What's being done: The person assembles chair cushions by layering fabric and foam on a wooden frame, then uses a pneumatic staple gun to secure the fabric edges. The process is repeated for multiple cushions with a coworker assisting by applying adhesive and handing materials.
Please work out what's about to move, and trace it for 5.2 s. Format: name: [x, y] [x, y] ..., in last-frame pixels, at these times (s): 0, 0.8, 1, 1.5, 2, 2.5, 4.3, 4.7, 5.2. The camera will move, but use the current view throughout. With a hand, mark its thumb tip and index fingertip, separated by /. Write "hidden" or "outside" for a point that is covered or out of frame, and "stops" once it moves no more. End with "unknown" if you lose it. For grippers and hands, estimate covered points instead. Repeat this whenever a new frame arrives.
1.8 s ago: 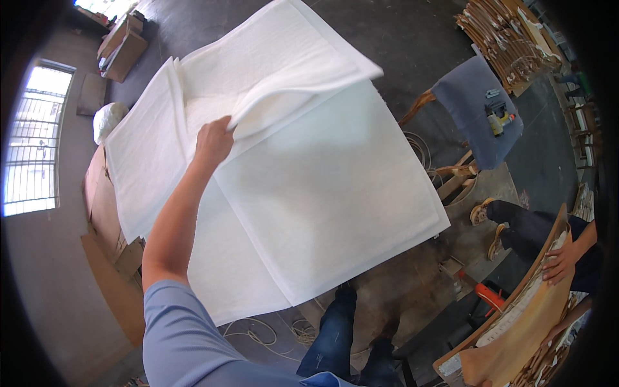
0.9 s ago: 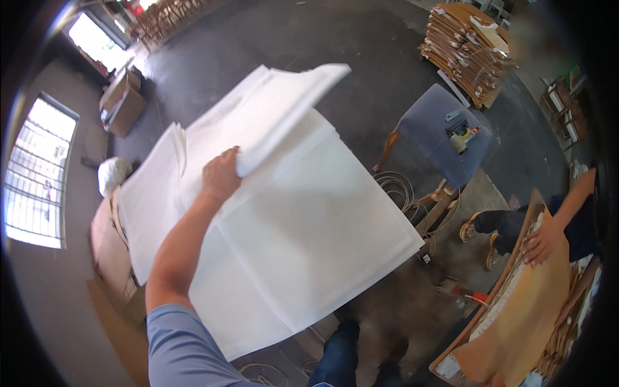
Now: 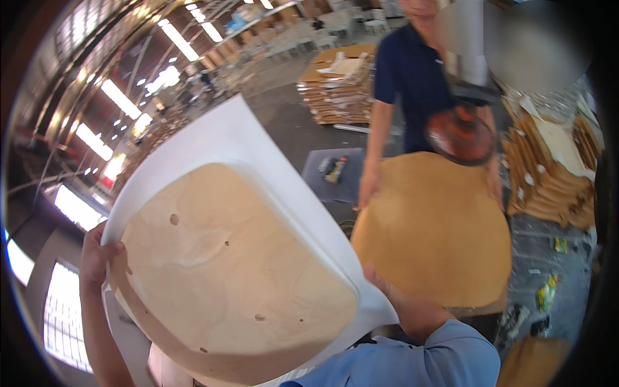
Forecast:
white foam sheet: [256, 155] [448, 305] [438, 291] [423, 280] [439, 287] [438, 295] [464, 297] [470, 296] [471, 293]
plywood seat board: [227, 271] [423, 205] [430, 188] [442, 196] [458, 211] [455, 219] [462, 219] [462, 221] [453, 226]
left hand: [124, 245]/[128, 221] [413, 321]/[421, 313] [417, 265]/[423, 259] [342, 217]/[360, 203] [361, 237]/[376, 235] [372, 255]/[371, 249] [368, 257]/[359, 248] [365, 253]/[359, 250] [352, 250]/[355, 254]
right hand: [357, 282]/[325, 268] [489, 264]/[468, 253] [507, 251]/[486, 236] [517, 242]/[500, 227] [512, 241]/[503, 237] [497, 253]/[497, 249] [490, 260]/[498, 262] [500, 256]/[500, 260] [503, 260]/[500, 258]

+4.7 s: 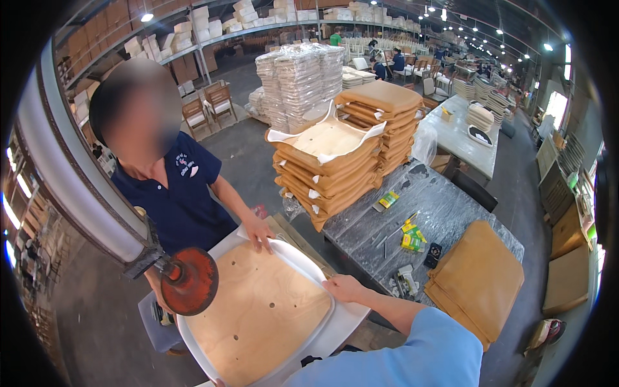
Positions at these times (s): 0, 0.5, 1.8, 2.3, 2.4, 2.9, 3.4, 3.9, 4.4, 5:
white foam sheet: [329, 335] [328, 332] [308, 357] [297, 357] [297, 357] [304, 360] [306, 342] stops
tan leather seat cover: hidden hidden [310, 283] [296, 329] [296, 329] [296, 329] [296, 329] [331, 326] [334, 304] [339, 294]
left hand: [226, 380]/[223, 377] [218, 382]/[225, 380] [221, 372]/[230, 377] [200, 368]/[203, 374] [202, 352]/[204, 353] [257, 352]/[242, 335] [240, 345]/[237, 337] [338, 336]/[345, 335] [326, 310]/[340, 308] [322, 310]/[332, 310]
right hand: [322, 287]/[328, 285] [329, 284]/[327, 284] [330, 286]/[334, 289] [320, 284]/[326, 283] [299, 283]/[301, 280] [289, 324]/[278, 307] [291, 296]/[289, 290] [344, 306]/[344, 305] [324, 314]/[337, 320] [325, 308]/[341, 313]

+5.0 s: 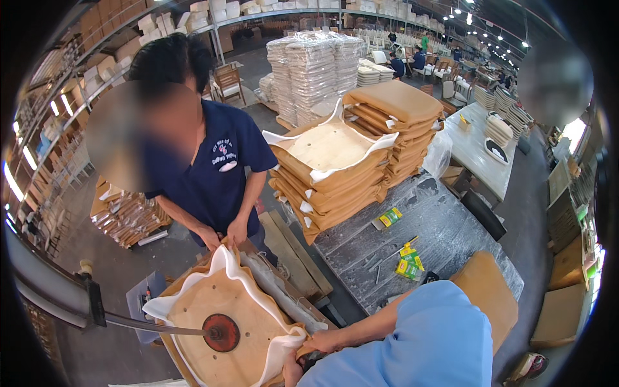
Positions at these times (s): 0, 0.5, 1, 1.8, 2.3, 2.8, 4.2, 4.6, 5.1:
white foam sheet: [278, 353] [278, 353] [278, 353] [278, 353] [278, 353] [276, 375] [282, 369] [280, 353] [248, 369]
tan leather seat cover: [303, 348] outside outside outside outside outside [263, 376] [281, 364] [280, 362]
left hand: [292, 346]/[302, 346] outside outside outside outside outside outside outside outside
right hand: [293, 346]/[311, 352] [306, 336]/[319, 343] [324, 345]/[321, 349] outside outside outside [301, 361]/[297, 361] [307, 352]/[305, 348] [389, 320]/[392, 314]

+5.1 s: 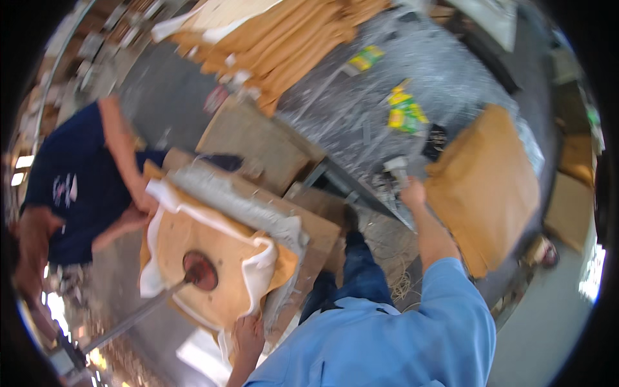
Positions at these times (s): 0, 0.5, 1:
white foam sheet: [253, 281] [264, 278] [273, 260]
tan leather seat cover: [279, 268] [293, 273] [299, 258]
pneumatic staple gun: [395, 174] [398, 176] [386, 284]
left hand: [262, 325]/[257, 319] [278, 309]/[267, 299] [275, 297]/[267, 292]
right hand: [401, 183]/[404, 175] [400, 180]/[409, 163] [385, 265]/[394, 247]

